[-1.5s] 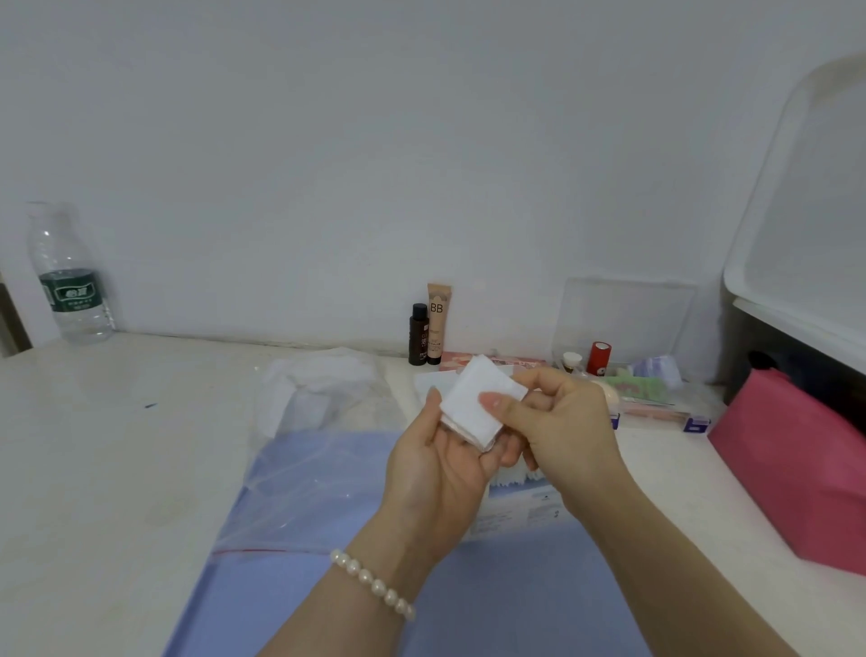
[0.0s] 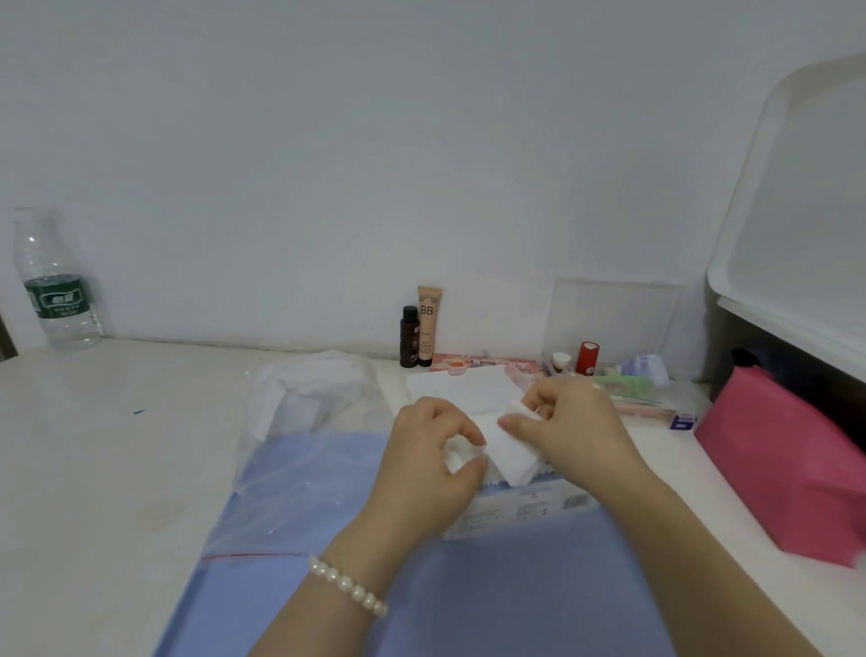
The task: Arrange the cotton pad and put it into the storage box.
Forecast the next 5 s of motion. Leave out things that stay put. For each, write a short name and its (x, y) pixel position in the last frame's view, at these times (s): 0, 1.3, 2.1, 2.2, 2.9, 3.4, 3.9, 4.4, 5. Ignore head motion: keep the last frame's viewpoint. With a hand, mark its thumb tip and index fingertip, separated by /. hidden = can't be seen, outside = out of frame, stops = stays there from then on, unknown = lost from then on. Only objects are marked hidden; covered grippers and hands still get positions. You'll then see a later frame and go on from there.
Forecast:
stack of white cotton pads: (507, 444) (475, 469) (461, 472) stops
clear plastic zip bag: (309, 450) (309, 450) (309, 450) (309, 450) (321, 444) (313, 438) (320, 413) (323, 407) (313, 405)
left hand: (487, 455)/(490, 444) (468, 475)/(463, 425) (475, 490)/(452, 429) (475, 493)/(451, 432) (282, 537)/(299, 504) (258, 463)/(270, 446) (254, 421)/(259, 420) (272, 390)/(265, 414) (267, 384)/(240, 405)
right hand: (498, 414)/(522, 420) (484, 465)/(507, 479) (463, 433)/(480, 482) (467, 442)/(491, 481) (387, 447)/(405, 484) (325, 530)/(345, 512) (309, 494)/(294, 465) (288, 437)/(293, 411) (280, 410)/(289, 400)

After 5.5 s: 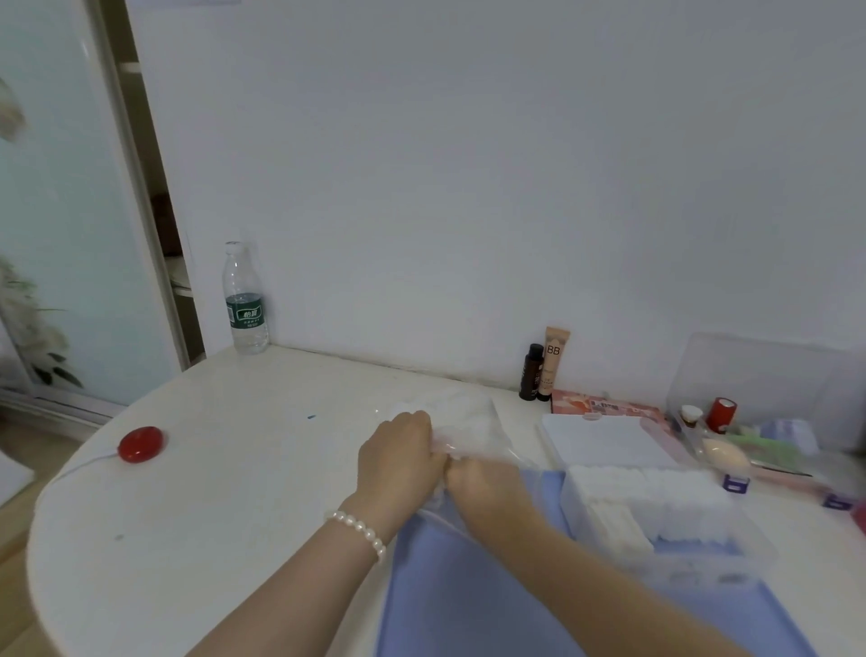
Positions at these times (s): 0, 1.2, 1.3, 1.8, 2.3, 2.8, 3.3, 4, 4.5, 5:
clear plastic zip bag: (460, 436) (461, 446) (461, 447) (457, 451) (455, 456) (451, 433) (448, 433) (454, 441) (458, 454) (458, 454)
loose bunch of white cotton pads: hidden (552, 545) (551, 552) (527, 597) (525, 539) stops
small bunch of white cotton pads: hidden hidden hidden hidden hidden hidden hidden (574, 489) (603, 492) (655, 512)
left hand: (432, 436)/(421, 442) (454, 534)/(469, 472) (455, 516)/(470, 466) (451, 542)/(479, 462) (435, 566)/(467, 517) (421, 518)/(443, 442) (432, 504)/(442, 438) (466, 506)/(475, 483) (602, 479)/(591, 475) (571, 467)/(570, 477)
right hand: (444, 517)/(460, 506) (555, 532)/(553, 531) (550, 540)/(544, 538) (536, 565)/(533, 551) (464, 516)/(450, 529) (473, 521)/(472, 498) (441, 498)/(452, 496) (584, 484)/(559, 489) (605, 498)/(573, 485) (660, 492)/(662, 480)

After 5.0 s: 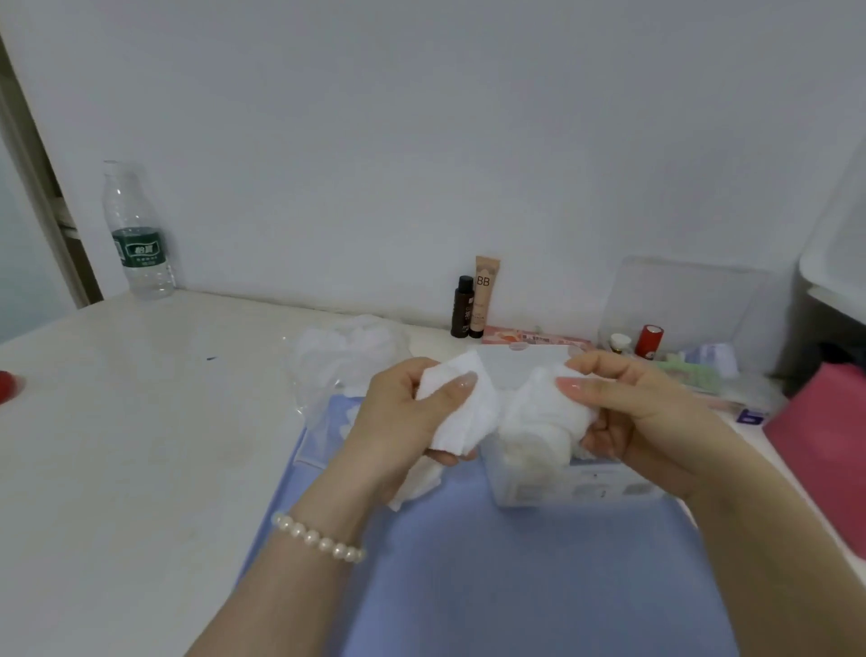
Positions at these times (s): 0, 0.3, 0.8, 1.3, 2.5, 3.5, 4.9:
small bunch of white cotton pads: (544, 413) (533, 487) (531, 579) (525, 596) stops
thin bunch of white cotton pads: (457, 402) (462, 471) (465, 501) (478, 509) (462, 555) stops
stack of white cotton pads: hidden hidden hidden hidden (515, 447) (372, 419) (342, 426)
left hand: (467, 379)/(466, 390) (465, 465)/(473, 449) (451, 492)/(478, 477) (460, 524)/(488, 476) (470, 456)/(472, 441) (367, 392)/(398, 406) (332, 403)/(367, 401)
right hand: (549, 389)/(558, 382) (542, 473)/(526, 456) (535, 537)/(515, 537) (482, 497)/(502, 485) (515, 442)/(524, 418) (413, 474)/(422, 479) (426, 443)/(413, 441)

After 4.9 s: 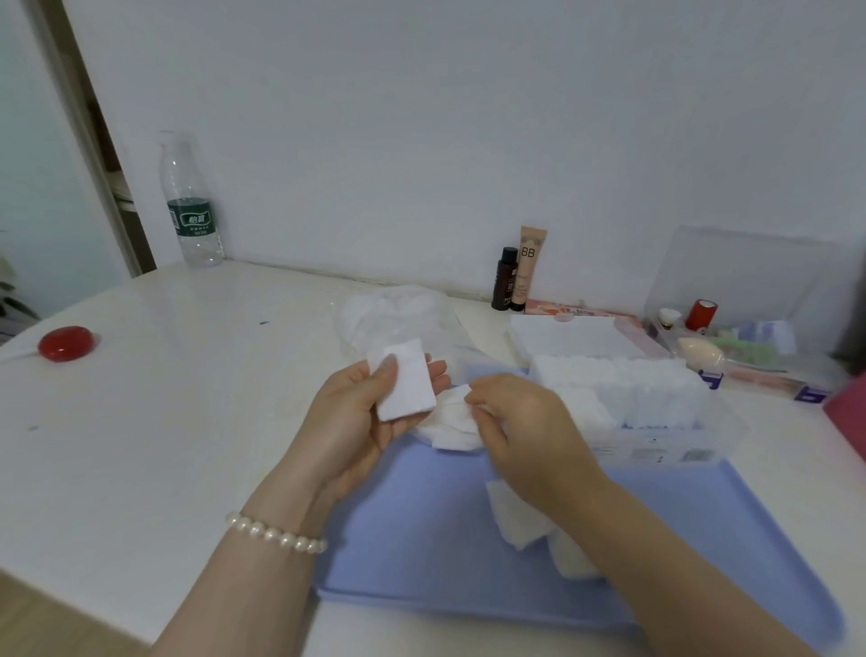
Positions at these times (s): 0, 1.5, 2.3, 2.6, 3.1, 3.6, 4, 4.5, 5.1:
stack of white cotton pads: (403, 379) (453, 397) (417, 382) (417, 384) (437, 398) (459, 401) (403, 374) (410, 379) (416, 383)
white cotton pad: hidden hidden hidden hidden hidden hidden hidden (468, 405) (483, 394)
left hand: (395, 356)/(426, 356) (413, 350)/(494, 373) (418, 364)/(447, 359) (420, 365)/(448, 358) (468, 392)/(498, 375) (437, 351)/(503, 375) (406, 362)/(434, 349) (411, 365)/(438, 353) (420, 369)/(444, 357)
right hand: (482, 400)/(468, 398) (463, 389)/(467, 387) (469, 433)/(464, 413) (476, 397)/(465, 407) (468, 376)/(469, 374) (462, 371)/(475, 386) (456, 426)/(462, 427) (460, 404)/(458, 412) (497, 382)/(498, 391)

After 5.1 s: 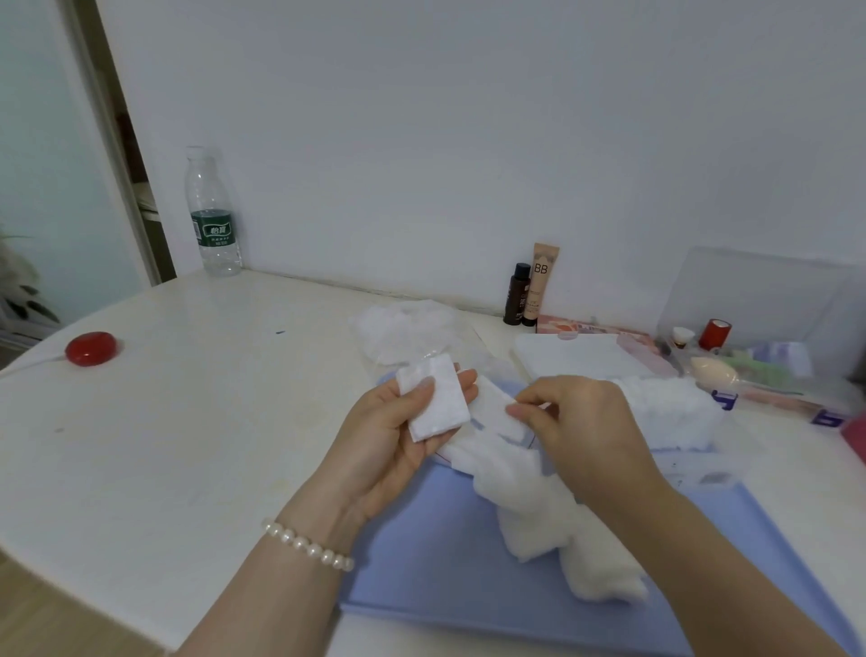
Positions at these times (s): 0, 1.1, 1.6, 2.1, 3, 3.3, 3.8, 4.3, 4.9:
loose bunch of white cotton pads: (494, 463) (494, 463) (494, 463) (494, 463) (494, 463) (459, 441) (500, 434) (571, 536) (608, 570)
stack of white cotton pads: (433, 397) (436, 390) (427, 392) (452, 401) (403, 380) (409, 383) (413, 385) (453, 396) (500, 443)
white cotton pad: (498, 409) (436, 390) hidden hidden hidden hidden hidden hidden hidden
white cotton pad: hidden hidden hidden (517, 361) (403, 378) hidden hidden hidden hidden
left hand: (437, 383)/(460, 372) (446, 384)/(467, 370) (438, 386)/(459, 368) (457, 387)/(482, 370) (411, 362)/(437, 356) (417, 367)/(443, 362) (423, 369)/(448, 362) (468, 382)/(494, 379) (518, 436)/(540, 439)
right hand: (512, 398)/(513, 407) (497, 397)/(503, 409) (512, 463)/(521, 457) (532, 369)/(512, 356) (494, 412)/(482, 409) (470, 454)/(474, 454) (522, 401)/(518, 417) (578, 484)/(583, 498) (560, 516)/(577, 512)

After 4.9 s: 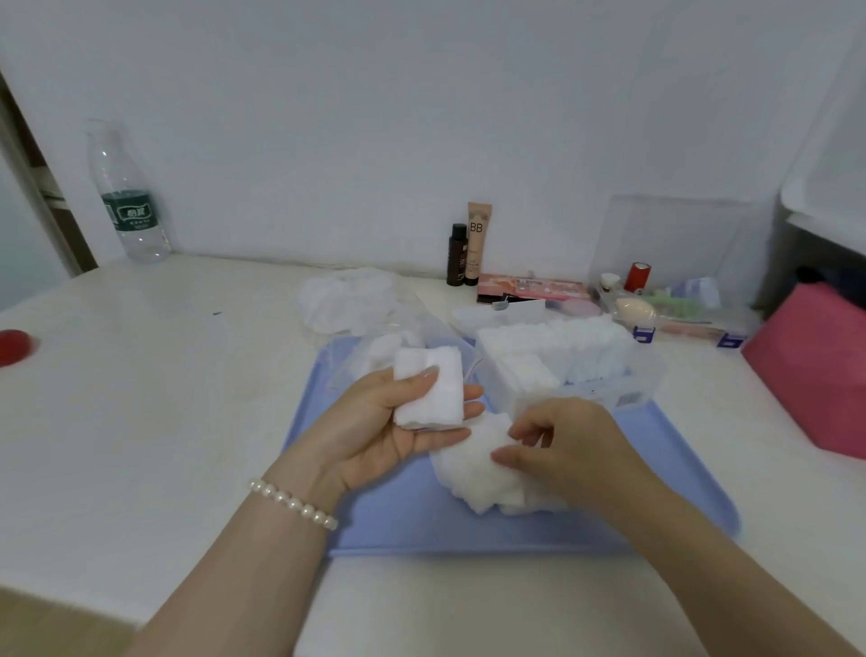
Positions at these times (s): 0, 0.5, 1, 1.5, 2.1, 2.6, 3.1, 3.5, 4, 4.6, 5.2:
stack of white cotton pads: (429, 387) (428, 381) (465, 390) (463, 387) (478, 382) (405, 367) (427, 379) (471, 407) (494, 407) (425, 380) (429, 382)
white cotton pad: (494, 436) (529, 400) (491, 389) (496, 380) (483, 382) hidden hidden hidden hidden hidden hidden
white cotton pad: hidden hidden hidden hidden hidden hidden (515, 388) (483, 401) (501, 404) hidden hidden
left hand: (443, 378)/(468, 380) (436, 369)/(456, 368) (492, 386)/(510, 374) (477, 358)/(519, 363) (478, 355)/(512, 353) (422, 350)/(433, 347) (442, 367)/(453, 361) (510, 406)/(532, 396) (475, 371)/(526, 378) (440, 372)/(453, 365) (441, 375)/(450, 370)
right hand: (492, 448)/(507, 443) (544, 387)/(540, 401) (491, 383)/(500, 360) (492, 373)/(510, 378) (487, 373)/(498, 383) (474, 474)/(483, 433) (536, 381)/(526, 390) (498, 388)/(517, 383) (512, 375)/(514, 376) (477, 462)/(508, 451) (491, 466)/(490, 429)

